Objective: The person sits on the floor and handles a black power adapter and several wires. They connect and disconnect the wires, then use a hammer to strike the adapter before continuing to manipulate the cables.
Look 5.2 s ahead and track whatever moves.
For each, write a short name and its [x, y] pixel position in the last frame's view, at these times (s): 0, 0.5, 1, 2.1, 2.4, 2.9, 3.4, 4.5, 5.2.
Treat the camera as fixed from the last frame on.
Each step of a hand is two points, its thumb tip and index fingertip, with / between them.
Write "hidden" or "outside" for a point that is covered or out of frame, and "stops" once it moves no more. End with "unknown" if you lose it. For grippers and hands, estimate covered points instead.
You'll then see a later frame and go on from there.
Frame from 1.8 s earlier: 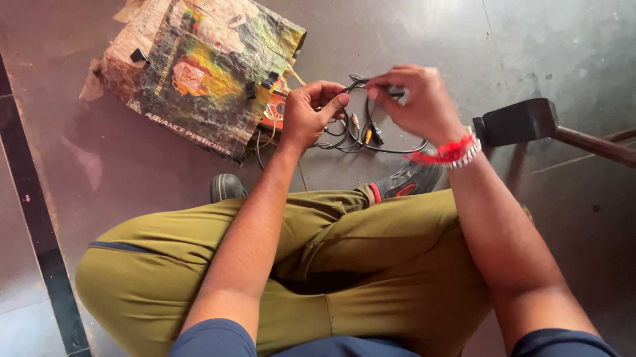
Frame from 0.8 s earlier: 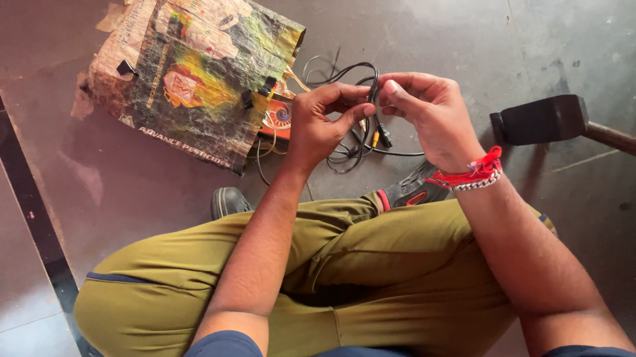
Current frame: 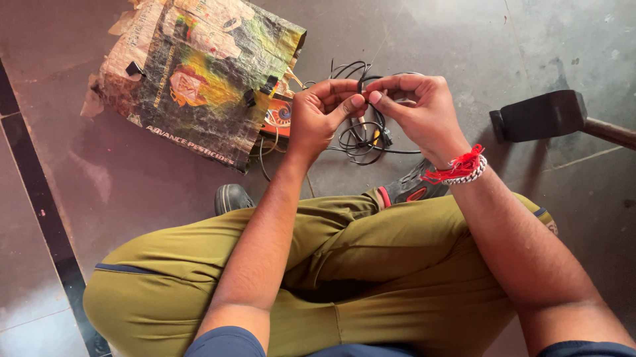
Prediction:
thin black wire: [360, 131] [360, 126] [358, 107] [348, 130] [345, 132] [343, 133] stops
left hand: [359, 98]/[360, 86] [361, 101]/[363, 93] [359, 101]/[358, 92] [351, 97]/[346, 100] [346, 93]/[344, 97] [350, 97]/[347, 98] [355, 105]/[353, 105] [349, 104]/[348, 103] [347, 98]/[344, 103]
right hand: [372, 96]/[368, 87] [368, 101]/[374, 95] [372, 110]/[370, 100] [371, 108]/[366, 103] [368, 113]/[362, 110] [369, 105]/[366, 91] [364, 117]/[359, 106] [358, 119]/[364, 102] [368, 100]/[364, 96]

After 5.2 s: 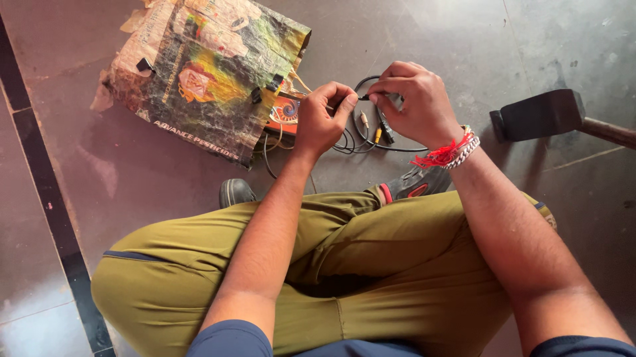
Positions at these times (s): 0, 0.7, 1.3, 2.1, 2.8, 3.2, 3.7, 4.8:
left hand: [354, 94]/[351, 99] [350, 89]/[347, 96] [338, 83]/[339, 91] [362, 100]/[359, 101] [360, 102]/[359, 101] [359, 103]/[358, 100] [356, 101]/[355, 99] [360, 105]/[356, 106]
right hand: [375, 96]/[371, 91] [371, 107]/[366, 104] [367, 135]/[359, 122] [366, 120]/[366, 102] [365, 117]/[368, 107] [361, 122]/[370, 104] [364, 127]/[371, 102] [385, 98]/[379, 94]

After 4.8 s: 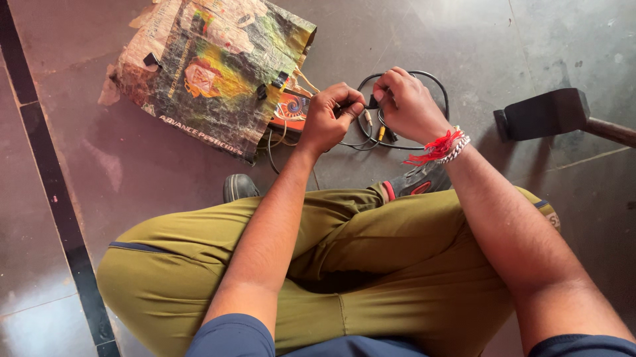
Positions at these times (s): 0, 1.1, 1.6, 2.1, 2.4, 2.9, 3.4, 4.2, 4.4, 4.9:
thin black wire: [354, 139] [345, 141] [339, 140] [339, 140] [337, 139] [339, 140] stops
left hand: [362, 105]/[359, 106] [355, 98]/[354, 102] [348, 90]/[348, 95] [344, 88]/[346, 93] [343, 87]/[345, 91] [356, 94]/[356, 96] [364, 104]/[362, 102] [364, 105]/[364, 105] [363, 103]/[363, 102] [361, 100]/[361, 98]
right hand: [388, 97]/[382, 94] [382, 91]/[381, 90] [371, 106]/[369, 102] [365, 117]/[363, 112] [369, 127]/[363, 116] [379, 101]/[375, 90] [369, 123]/[367, 104] [367, 121]/[369, 112] [366, 119]/[371, 107] [369, 120]/[366, 94]

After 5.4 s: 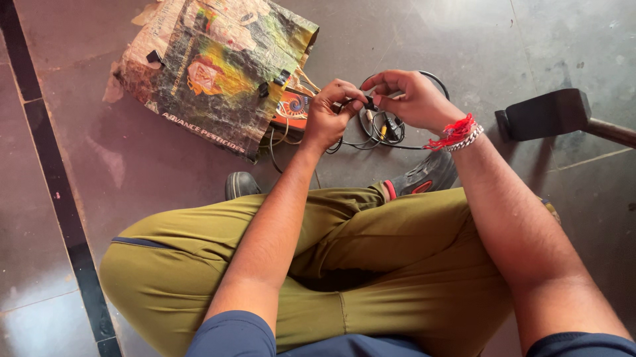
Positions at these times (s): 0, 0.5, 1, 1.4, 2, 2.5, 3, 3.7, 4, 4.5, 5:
left hand: [362, 104]/[363, 101] [364, 102]/[363, 101] [353, 93]/[352, 98] [354, 95]/[356, 98] [360, 91]/[359, 81] [354, 89]/[356, 87] [346, 86]/[346, 80] [361, 96]/[362, 86] [352, 86]/[354, 70] [361, 92]/[362, 79] [355, 87]/[353, 88]
right hand: [375, 100]/[365, 89] [383, 86]/[384, 68] [375, 94]/[379, 68] [379, 92]/[376, 72] [383, 85]/[377, 69] [373, 100]/[360, 77] [380, 88]/[374, 63] [367, 87]/[363, 83] [371, 88]/[370, 79] [365, 85]/[366, 83] [365, 82]/[363, 72]

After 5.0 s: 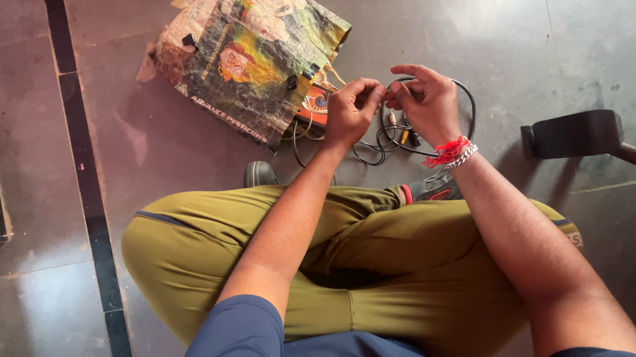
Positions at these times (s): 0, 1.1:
left hand: [381, 88]/[379, 89] [360, 75]/[357, 102]
right hand: [393, 84]/[391, 73] [394, 98]/[387, 84]

